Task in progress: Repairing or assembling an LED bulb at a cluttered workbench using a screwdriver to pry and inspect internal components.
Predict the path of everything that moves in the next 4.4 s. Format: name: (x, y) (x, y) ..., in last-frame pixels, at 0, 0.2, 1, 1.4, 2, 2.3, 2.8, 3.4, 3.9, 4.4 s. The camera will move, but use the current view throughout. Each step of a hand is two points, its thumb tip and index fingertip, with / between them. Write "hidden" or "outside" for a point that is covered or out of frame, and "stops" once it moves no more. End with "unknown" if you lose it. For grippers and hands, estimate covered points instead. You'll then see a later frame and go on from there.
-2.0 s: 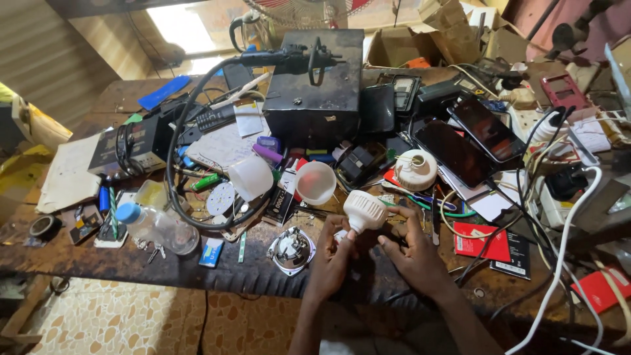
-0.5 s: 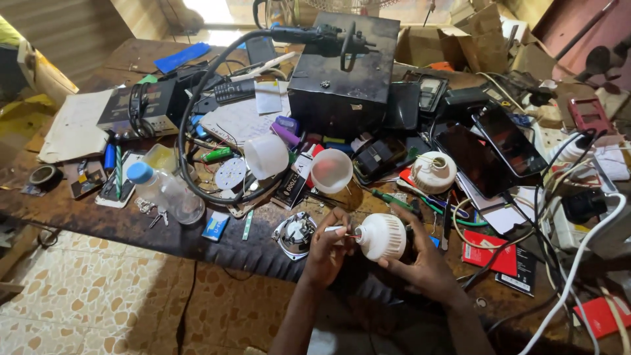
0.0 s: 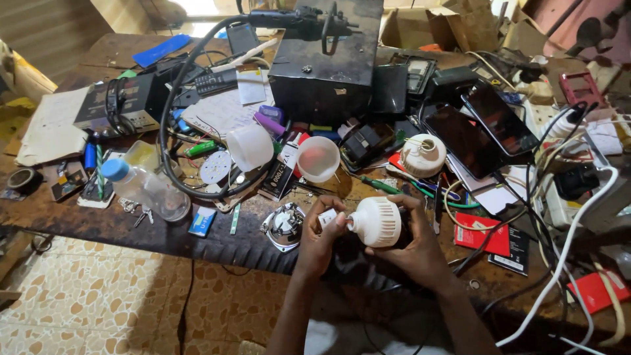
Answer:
left hand: (343, 214)/(344, 207) (344, 210)/(349, 208) (346, 209)/(348, 214) (328, 202)/(342, 212) (326, 202)/(352, 206) (336, 207)/(351, 210) (333, 212)/(352, 215) (344, 212)/(357, 205) (348, 220)/(346, 205) (359, 232)/(355, 208)
right hand: (366, 251)/(390, 199) (371, 242)/(397, 199) (368, 239)/(381, 198) (372, 240)/(394, 196) (371, 240)/(407, 192) (366, 247)/(395, 202) (368, 247)/(391, 203) (369, 241)/(387, 202) (370, 237)/(392, 198) (362, 254)/(383, 193)

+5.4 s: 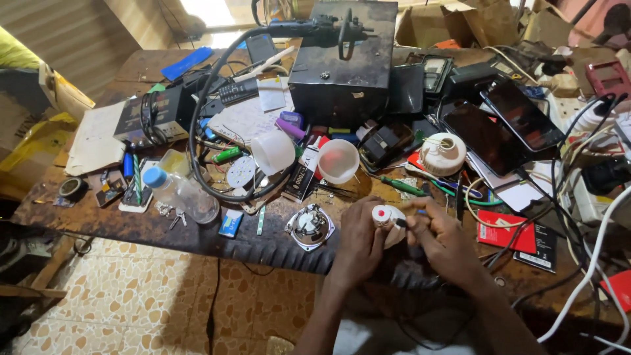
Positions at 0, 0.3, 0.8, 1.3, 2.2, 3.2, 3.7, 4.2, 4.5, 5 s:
left hand: (386, 223)/(385, 208) (392, 225)/(387, 209) (387, 224)/(389, 210) (388, 221)/(389, 209) (384, 223)/(388, 204) (383, 224)/(392, 205) (373, 216)/(378, 201) (376, 221)/(377, 203) (382, 226)/(381, 207) (386, 232)/(376, 198)
right hand: (411, 219)/(400, 210) (408, 216)/(400, 215) (406, 217)/(400, 216) (406, 216)/(401, 214) (394, 224)/(393, 217) (413, 215)/(406, 204) (422, 209)/(408, 199) (427, 219)/(412, 208) (429, 228)/(414, 218) (402, 212)/(392, 198)

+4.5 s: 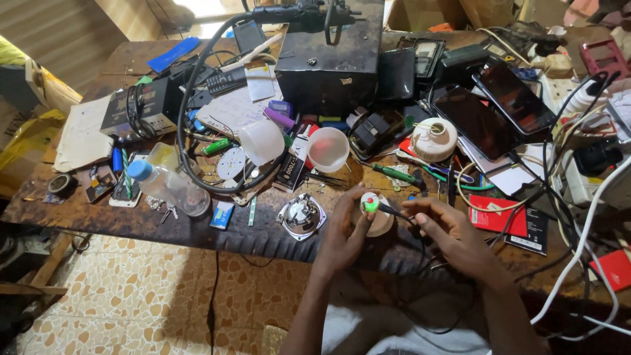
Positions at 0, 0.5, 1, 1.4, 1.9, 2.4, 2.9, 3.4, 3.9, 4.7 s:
small round metal speaker: (302, 216) (302, 216) (302, 216) (302, 216) (302, 216) (277, 205) (273, 212) (277, 211) (267, 209) (265, 208)
left hand: (371, 213)/(370, 194) (375, 219)/(365, 186) (367, 221)/(360, 181) (351, 227)/(344, 187) (305, 226)/(293, 198) (272, 221)/(270, 193) (273, 226)/(271, 200) (291, 218)/(272, 200) (263, 221)/(265, 202) (351, 164)/(354, 156)
right hand: (419, 214)/(404, 204) (391, 199)/(381, 184) (370, 207)/(361, 190) (383, 203)/(372, 185) (423, 218)/(418, 204) (427, 217)/(420, 205) (427, 218)/(422, 206) (429, 218)/(423, 206) (431, 217)/(425, 206) (423, 144)/(436, 110)

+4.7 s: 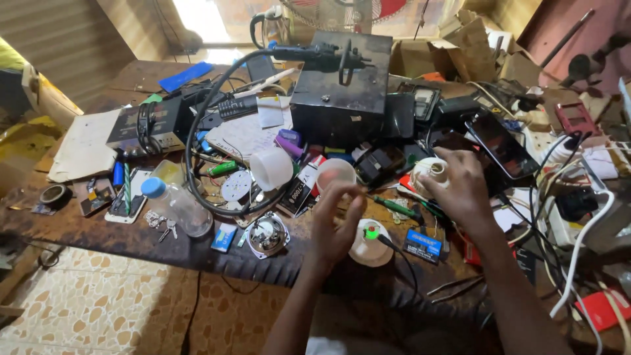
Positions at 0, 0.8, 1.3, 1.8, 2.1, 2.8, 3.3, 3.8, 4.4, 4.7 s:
white LED bulb housing with wired green circuit board: (430, 177) (413, 188) (406, 191) (405, 191) (408, 186) (408, 190) (407, 192) (403, 199) (407, 193) (411, 185)
left hand: (363, 197)/(365, 190) (417, 155)/(423, 147) (416, 152)/(421, 157) (416, 154)/(421, 160) (419, 153)/(426, 156) (419, 157)/(423, 160) (417, 158)/(419, 164) (412, 161)/(415, 169) (415, 158)/(416, 160) (426, 165)/(423, 157)
right hand: (423, 182)/(435, 153) (420, 161)/(408, 161) (417, 171)/(408, 173) (415, 167)/(403, 169) (414, 170)/(406, 172) (416, 170)/(407, 174) (414, 171)/(405, 173) (420, 174)/(408, 184) (417, 167)/(406, 174) (418, 167)/(407, 168)

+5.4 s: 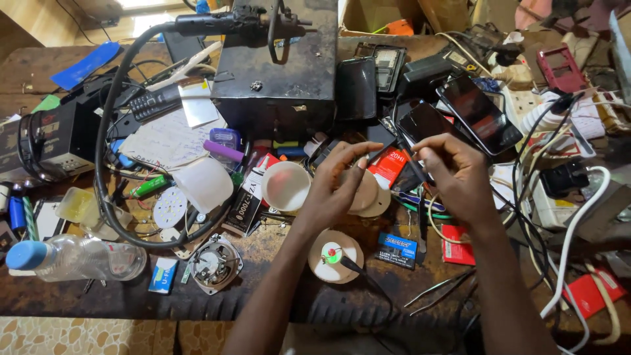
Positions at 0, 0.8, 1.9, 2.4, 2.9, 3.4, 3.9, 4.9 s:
white LED bulb housing with wired green circuit board: (367, 194) (372, 211) (374, 214) (373, 212) (373, 217) (376, 216) (377, 214) (359, 235)
black charging cable: (361, 272) (361, 272) (361, 272) (361, 272) (361, 272) (361, 272) (361, 272) (352, 263)
left hand: (363, 162)/(379, 144) (392, 188)/(392, 175) (393, 196)/(385, 180) (381, 196)/(375, 171) (382, 187)/(376, 185) (377, 184)/(372, 169) (371, 180)/(374, 171) (378, 199)/(376, 197)
right hand: (425, 152)/(415, 149) (486, 192)/(492, 176) (477, 185)/(484, 182) (478, 185)/(483, 179) (477, 184)/(483, 182) (476, 183)/(483, 178) (477, 186)/(482, 175) (335, 267)/(340, 255)

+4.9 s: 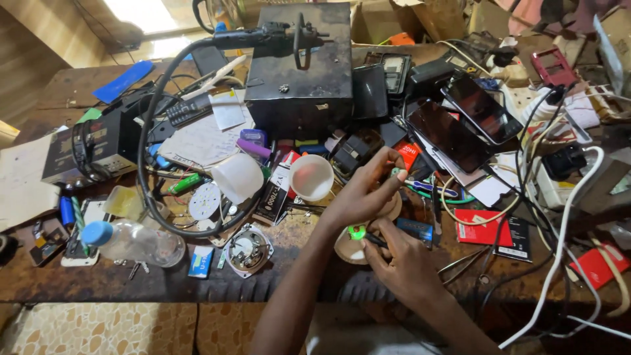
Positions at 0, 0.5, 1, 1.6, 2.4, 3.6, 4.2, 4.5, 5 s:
white LED bulb housing with wired green circuit board: (389, 205) (391, 209) (392, 210) (394, 205) (400, 201) stops
black charging cable: (379, 242) (381, 242) (391, 238) (419, 187) (418, 184) (419, 188) (424, 190) (424, 193) (427, 197)
left hand: (405, 172)/(403, 173) (413, 178)/(410, 177) (415, 181)/(410, 178) (399, 176)/(410, 175) (407, 176)/(414, 170) (401, 175)/(419, 169) (410, 183)/(428, 156) (413, 189)/(427, 160) (414, 195)/(428, 167)
right hand: (365, 243)/(368, 233) (368, 243)/(369, 236) (378, 241)/(382, 234) (422, 186)/(411, 180) (426, 182)/(416, 179) (423, 187)/(416, 181) (429, 184)/(421, 178) (431, 189)/(421, 186) (435, 194)/(425, 192)

